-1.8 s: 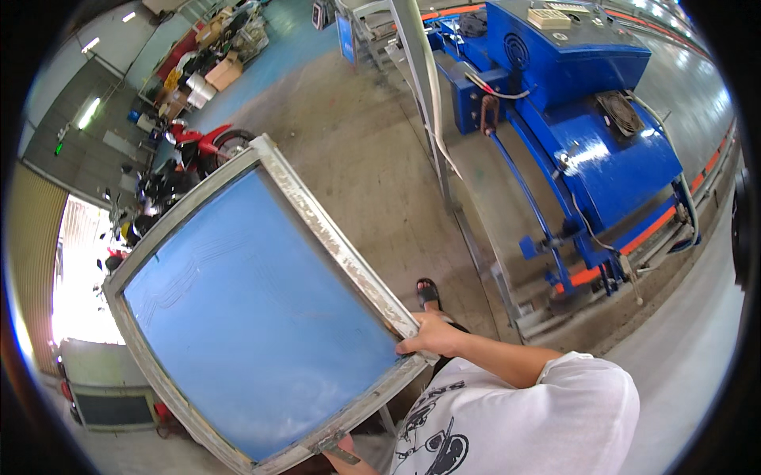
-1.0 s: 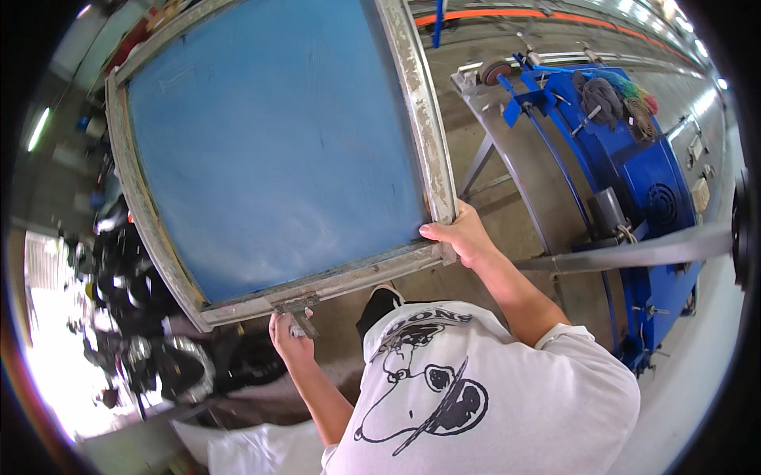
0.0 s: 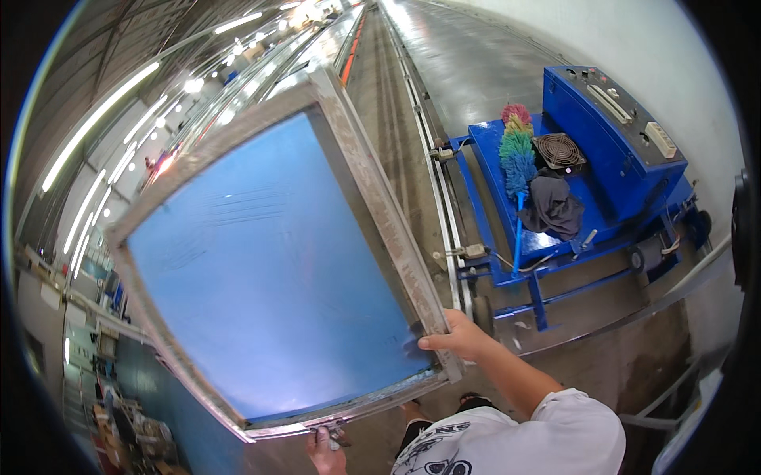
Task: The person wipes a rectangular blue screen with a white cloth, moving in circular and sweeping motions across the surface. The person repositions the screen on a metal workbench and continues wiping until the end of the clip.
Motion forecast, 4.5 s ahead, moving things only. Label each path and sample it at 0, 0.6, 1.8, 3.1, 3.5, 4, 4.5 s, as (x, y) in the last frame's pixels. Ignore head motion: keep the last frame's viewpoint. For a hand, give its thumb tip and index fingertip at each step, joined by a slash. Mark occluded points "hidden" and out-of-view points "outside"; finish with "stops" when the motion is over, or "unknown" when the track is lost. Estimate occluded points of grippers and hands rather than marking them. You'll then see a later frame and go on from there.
blue mesh screen with metal frame: (271, 273) (394, 155) (481, 95) (487, 122) stops
white cloth: (333, 443) (321, 265) (357, 147) (424, 81) (418, 84) (427, 86) (426, 88)
left hand: (317, 431)/(323, 427) (325, 258)/(329, 257) (357, 144)/(359, 142) (424, 77)/(430, 77) (420, 79)/(425, 80) (428, 80)/(434, 82) (426, 82)/(432, 83)
right hand: (422, 347)/(416, 330) (447, 203)/(462, 202) (500, 116)/(511, 120) (495, 152)/(504, 158) (506, 142)/(514, 152) (492, 146)/(496, 144) (495, 147)/(498, 148)

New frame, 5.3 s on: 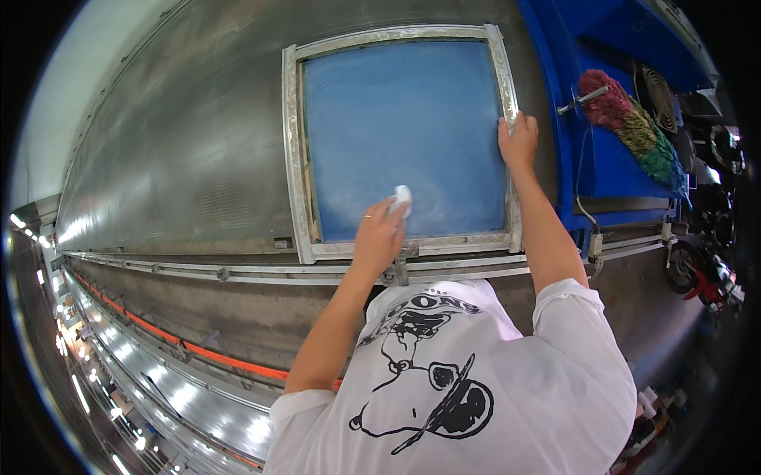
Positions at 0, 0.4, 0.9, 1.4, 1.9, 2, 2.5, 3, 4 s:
blue mesh screen with metal frame: (404, 139) (403, 141) (406, 140) (401, 138) (398, 137) (404, 135) (404, 136) (415, 136) (429, 138)
white cloth: (402, 198) (359, 154) (372, 102) (399, 70) (417, 54) (453, 95) (478, 192) (395, 210) (277, 277)
left hand: (400, 224)/(402, 203) (372, 175)/(370, 152) (392, 120)/(389, 100) (409, 91)/(413, 76) (445, 88)/(446, 75) (456, 129)/(458, 116) (466, 192)/(479, 181) (390, 212)/(393, 197) (271, 279)/(268, 267)
right hand: (500, 119)/(517, 111) (501, 127)/(518, 119) (502, 126)/(518, 118) (498, 128)/(515, 119) (493, 127)/(510, 118) (493, 128)/(510, 119) (494, 127)/(512, 119) (507, 123)/(521, 113) (530, 128)/(544, 117)

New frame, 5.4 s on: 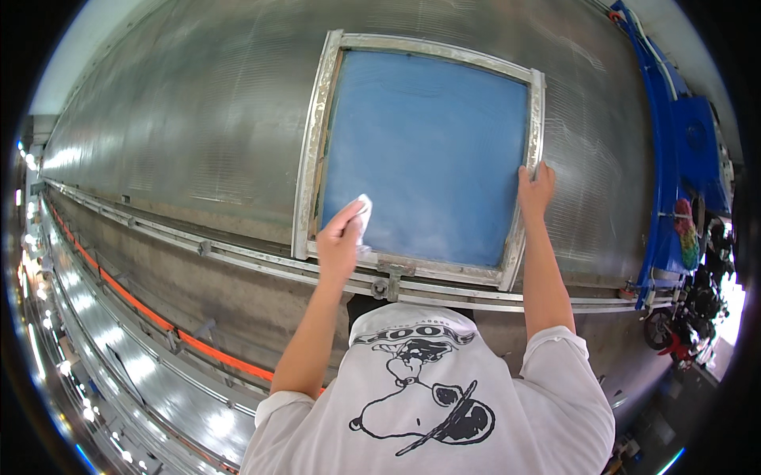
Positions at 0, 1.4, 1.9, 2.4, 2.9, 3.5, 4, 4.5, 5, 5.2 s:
blue mesh screen with metal frame: (424, 154) (420, 157) (423, 154) (432, 148) (441, 150) (422, 159) (451, 157) (416, 153) (414, 158) (413, 160)
white cloth: (361, 217) (443, 159) (432, 114) (475, 115) (437, 95) (469, 240) (397, 228) (339, 209) (406, 165) (335, 93)
left hand: (358, 219)/(359, 201) (428, 173)/(433, 156) (408, 114)/(414, 95) (456, 120)/(469, 107) (445, 133)/(449, 122) (456, 249)/(478, 242) (396, 239)/(399, 219) (333, 225)/(339, 205) (398, 182)/(408, 166) (348, 105)/(348, 89)
right hand: (522, 167)/(539, 160) (513, 173)/(531, 164) (513, 175)/(532, 167) (510, 174)/(529, 165) (508, 173)/(525, 165) (507, 168)/(525, 161) (546, 164)/(563, 151) (512, 171)/(533, 159) (511, 175)/(530, 164) (509, 176)/(528, 165)

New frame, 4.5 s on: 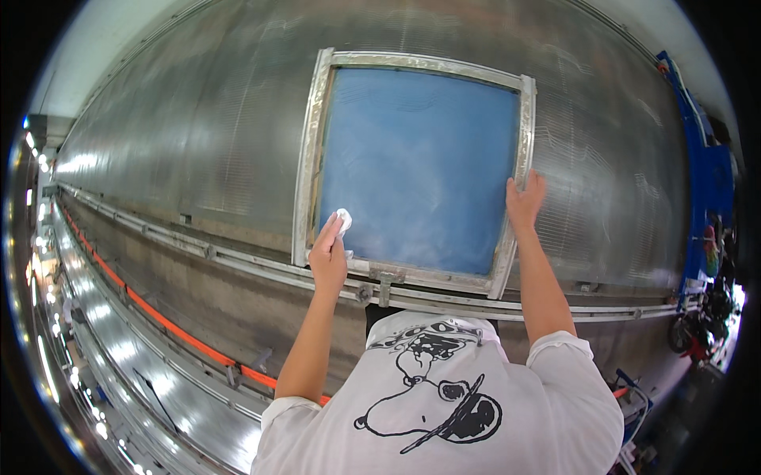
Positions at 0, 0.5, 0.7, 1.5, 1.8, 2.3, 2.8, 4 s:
white cloth: (342, 221) (406, 178) (338, 110) (463, 130) (483, 174) (455, 201) (425, 231) (401, 220)
left hand: (336, 236)/(342, 217) (398, 195)/(408, 179) (351, 122)/(350, 106) (452, 133)/(457, 119) (476, 170)/(484, 164) (446, 223)/(455, 212) (418, 238)/(429, 223) (397, 241)/(403, 223)

